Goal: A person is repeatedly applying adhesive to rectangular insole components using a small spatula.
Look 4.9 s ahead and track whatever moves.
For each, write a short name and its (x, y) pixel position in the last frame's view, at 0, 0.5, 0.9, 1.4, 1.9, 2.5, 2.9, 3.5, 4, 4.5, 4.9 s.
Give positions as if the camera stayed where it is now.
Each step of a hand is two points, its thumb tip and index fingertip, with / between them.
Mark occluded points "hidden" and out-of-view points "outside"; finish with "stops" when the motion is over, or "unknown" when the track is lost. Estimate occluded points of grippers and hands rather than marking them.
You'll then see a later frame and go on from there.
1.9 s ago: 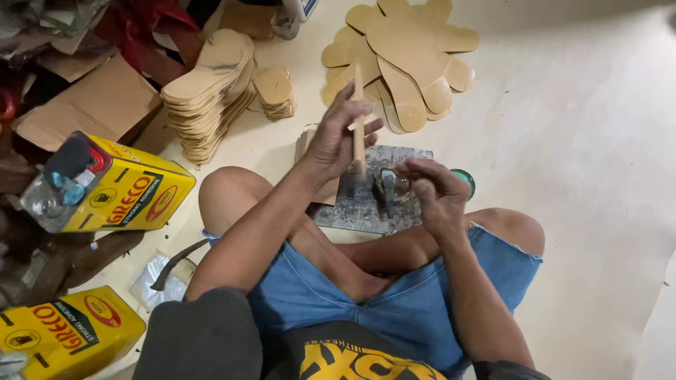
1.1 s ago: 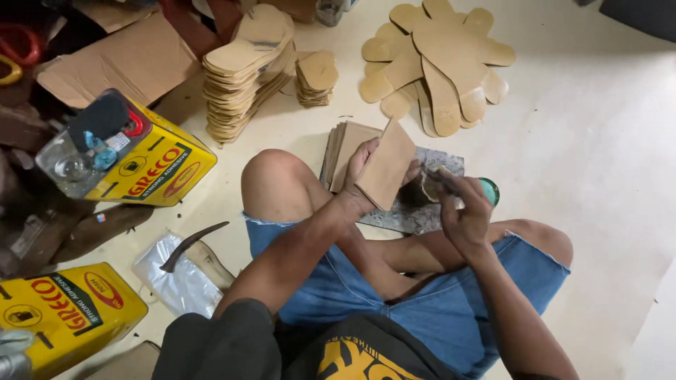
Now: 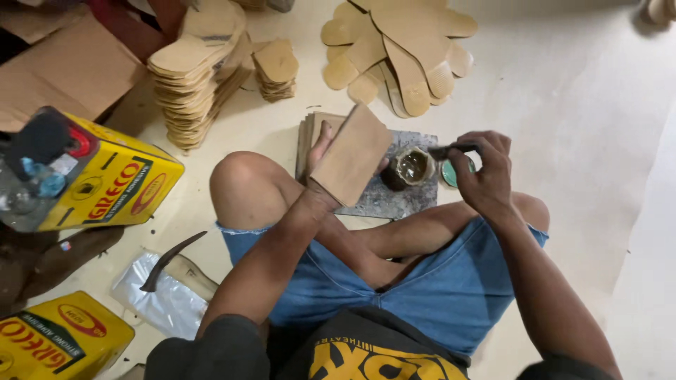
small black spatula: (452, 149) (451, 158) (372, 199) (421, 147) (424, 123) (374, 178) (422, 111) (377, 165) (409, 117) (389, 118) (400, 123)
tan rectangular insole piece: (352, 155) (368, 163) (368, 165) (364, 163) (363, 155) (355, 144) (350, 146) (345, 144) (353, 143) stops
left hand: (331, 123)/(368, 126) (321, 126)/(380, 119) (322, 131)/(381, 126) (323, 122)/(384, 128) (323, 116)/(377, 119) (319, 112)/(369, 112) (303, 121)/(349, 112) (306, 122)/(342, 110) (325, 124)/(355, 118) (346, 128)/(365, 118) (340, 127)/(358, 118)
right hand: (453, 151)/(454, 150) (454, 159)/(446, 154) (363, 203)/(359, 192) (417, 144)/(411, 139) (425, 121)/(425, 116) (368, 180)/(369, 173) (411, 108)/(410, 102) (373, 163)/(370, 152) (406, 113)/(400, 123) (392, 113)/(390, 113) (406, 123)/(398, 119)

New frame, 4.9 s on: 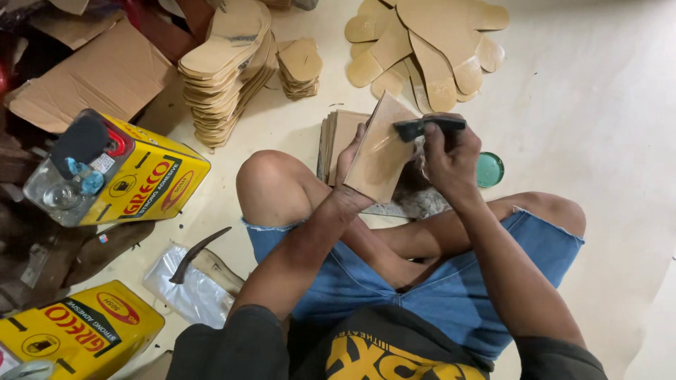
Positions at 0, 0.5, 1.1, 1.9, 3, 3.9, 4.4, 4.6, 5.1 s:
small black spatula: (429, 126) (404, 148) (425, 135) (416, 145) (408, 171) (464, 167) (465, 177) (454, 186) (398, 186)
tan rectangular insole piece: (381, 148) (378, 148) (373, 144) (373, 150) (370, 141) (364, 139) (357, 139) (365, 142) (382, 148)
left hand: (365, 128)/(384, 119) (360, 126)/(387, 124) (331, 115)/(382, 116) (327, 118)/(387, 119) (323, 117)/(373, 114) (333, 113)/(364, 109) (333, 117)/(358, 112) (339, 119)/(370, 113) (365, 123)/(401, 129)
right hand: (435, 126)/(427, 121) (408, 150)/(399, 146) (427, 135)/(421, 129) (419, 145)/(412, 137) (410, 175)/(407, 168) (465, 164)/(464, 163) (464, 175)/(465, 170) (449, 184)/(447, 200) (392, 184)/(392, 176)

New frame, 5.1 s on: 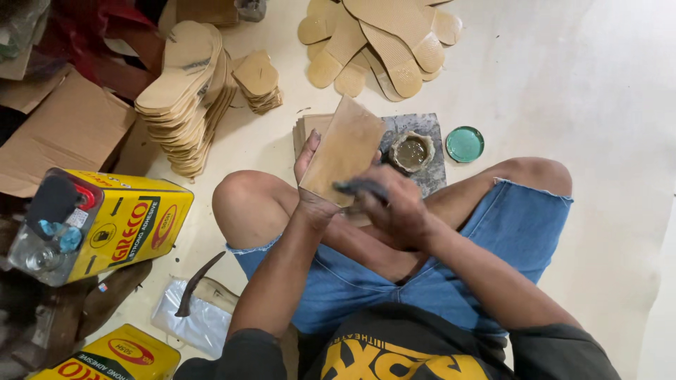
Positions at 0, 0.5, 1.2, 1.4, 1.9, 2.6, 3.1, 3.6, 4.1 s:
small black spatula: (361, 188) (386, 175) (422, 134) (427, 126) (402, 100) (354, 160) (345, 187) (336, 224) (360, 194)
tan rectangular insole piece: (342, 151) (350, 159) (346, 161) (350, 159) (353, 162) (354, 160) (348, 150) (333, 149) (330, 146)
left hand: (320, 130)/(357, 129) (333, 141)/(354, 137) (332, 138)/(366, 139) (330, 129)/(365, 126) (331, 150)/(343, 113) (313, 142)/(349, 125) (299, 141)/(334, 118) (311, 135)/(326, 124) (303, 127)/(322, 119)
right hand: (354, 186)/(353, 179) (381, 172)/(376, 164) (419, 135)/(412, 129) (433, 122)/(425, 121) (399, 100)/(395, 94) (347, 159)/(343, 152) (341, 190)/(334, 182) (331, 223)/(321, 223) (361, 201)/(352, 192)

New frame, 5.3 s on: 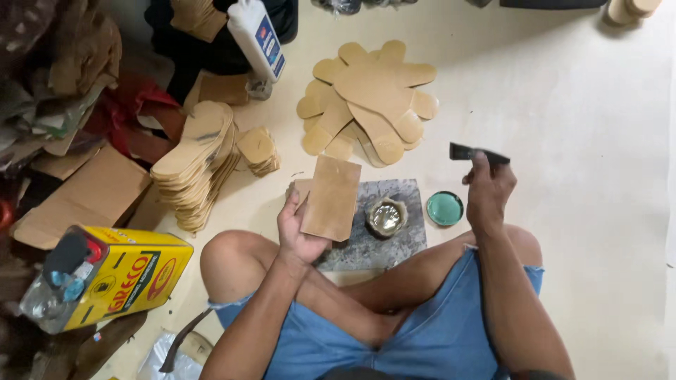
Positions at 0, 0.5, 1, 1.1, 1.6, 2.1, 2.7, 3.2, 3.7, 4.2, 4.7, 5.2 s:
small black spatula: (478, 155) (515, 154) (498, 155) (493, 153) (457, 169) (439, 192) (437, 195) (392, 203) (408, 198) (398, 209) (368, 206) (346, 181)
tan rectangular insole piece: (331, 198) (437, 123) (474, 88) stops
tan rectangular insole piece: (305, 201) (305, 201) (305, 201) (305, 201) (312, 213) (305, 193) (300, 186) (263, 249) (294, 187) (326, 206) (340, 210) (348, 224)
left hand: (300, 187)/(327, 178) (419, 105)/(440, 106) (423, 123)/(416, 113) (381, 133)/(373, 119) (333, 208)/(309, 184) (328, 212)/(269, 170) (275, 187)/(267, 169) (230, 232)/(273, 217) (253, 181)/(291, 164) (298, 195)/(322, 180) (313, 202)/(333, 190) (325, 211)/(333, 182)
right hand: (479, 154)/(475, 158) (517, 156)/(511, 158) (498, 155)/(495, 155) (491, 153)/(493, 147) (458, 170)/(456, 167) (436, 192)/(437, 187) (436, 193)/(436, 193) (390, 218)/(386, 211) (401, 200)/(405, 201) (394, 203)/(385, 195) (367, 205)/(369, 209) (342, 181)/(342, 178)

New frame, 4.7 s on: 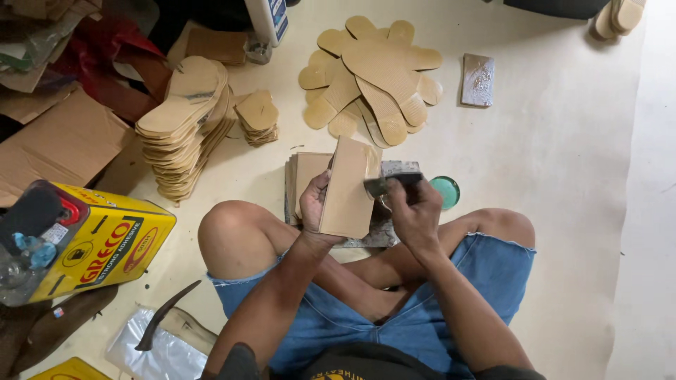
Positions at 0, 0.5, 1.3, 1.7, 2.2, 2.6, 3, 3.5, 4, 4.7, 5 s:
small black spatula: (393, 183) (386, 153) (389, 153) (395, 161) (358, 194) (377, 177) (373, 183) (379, 184) (404, 161) (392, 198) (392, 179)
tan rectangular insole piece: (350, 187) (362, 202) (353, 195) (353, 192) (351, 193) (351, 190) (347, 190) (345, 191) (349, 198) (337, 191) (337, 191)
left hand: (329, 175)/(350, 165) (346, 184)/(354, 156) (343, 170)/(363, 166) (341, 170)/(358, 161) (342, 169)/(358, 160) (334, 167)/(358, 160) (331, 173)/(350, 165) (331, 169)/(357, 168) (335, 166)/(367, 169) (312, 169)/(348, 168) (313, 170)/(349, 165)
right hand: (392, 181)/(393, 186) (382, 152)/(381, 149) (390, 152)/(386, 147) (399, 162)/(394, 158) (361, 197)/(356, 189) (377, 181)/(370, 179) (377, 186)/(370, 184) (379, 183)/(374, 178) (407, 157)/(402, 159) (387, 200)/(383, 193) (393, 180)/(390, 174)

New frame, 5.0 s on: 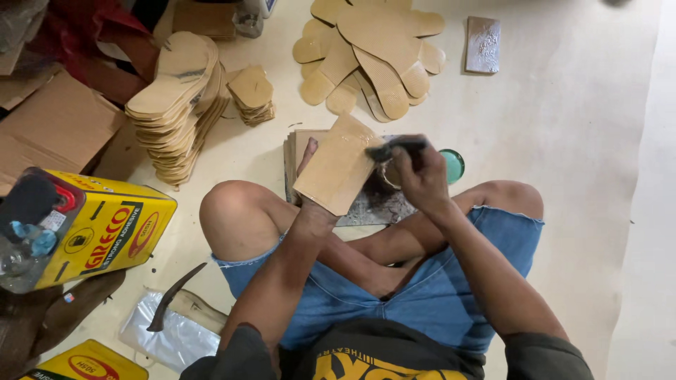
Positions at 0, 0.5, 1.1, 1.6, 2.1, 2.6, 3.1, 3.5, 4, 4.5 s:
small black spatula: (395, 148) (364, 211) (374, 191) (361, 180) (359, 199) (361, 199) (399, 169) (404, 193) (393, 164) (365, 133)
tan rectangular insole piece: (338, 164) (327, 157) (330, 156) (329, 158) (326, 155) (334, 158) (324, 154) (335, 158) (348, 162) (358, 177)
left hand: (312, 142)/(349, 135) (300, 144)/(330, 135) (301, 141)/(337, 131) (303, 144)/(333, 136) (301, 138)/(331, 134) (311, 139)/(333, 140) (298, 140)/(327, 133) (312, 139)/(341, 127) (324, 150)/(349, 137) (348, 153)/(363, 142)
right hand: (396, 149)/(393, 143) (359, 209)/(358, 200) (372, 190)/(367, 184) (356, 182)/(354, 178) (351, 198)/(347, 193) (357, 197)/(350, 187) (395, 172)/(400, 175) (409, 193)/(412, 199) (393, 161)/(393, 167) (352, 133)/(355, 123)

